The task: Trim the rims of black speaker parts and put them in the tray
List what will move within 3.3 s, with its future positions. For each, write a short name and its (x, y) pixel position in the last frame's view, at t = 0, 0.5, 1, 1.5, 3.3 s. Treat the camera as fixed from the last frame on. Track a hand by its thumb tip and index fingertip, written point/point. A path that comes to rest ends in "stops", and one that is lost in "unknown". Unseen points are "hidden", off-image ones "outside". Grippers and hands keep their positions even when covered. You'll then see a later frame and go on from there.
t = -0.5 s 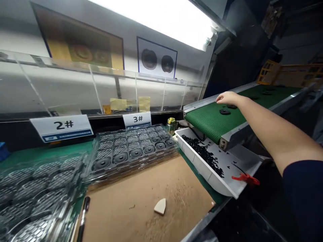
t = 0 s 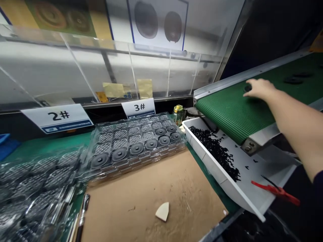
black round speaker part: (249, 87) outside outside outside hidden
white wedge-shaped trimming pad: (163, 212) (163, 212) (165, 216) outside outside
right hand: (237, 91)/(245, 82) outside/(163, 226) (163, 218)/(163, 207) outside outside

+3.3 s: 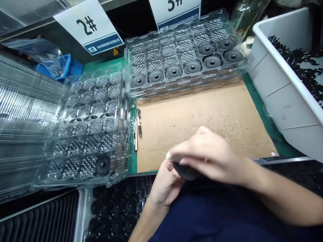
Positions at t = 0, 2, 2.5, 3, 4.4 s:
black round speaker part: hidden (175, 162) (179, 164) (183, 165) (178, 166)
white wedge-shaped trimming pad: (169, 157) (169, 177) (168, 160) (167, 147) (183, 134)
right hand: (189, 159)/(176, 155) (178, 180)/(164, 169) (184, 173)/(172, 166) (181, 151)/(170, 148) (186, 136)/(177, 134)

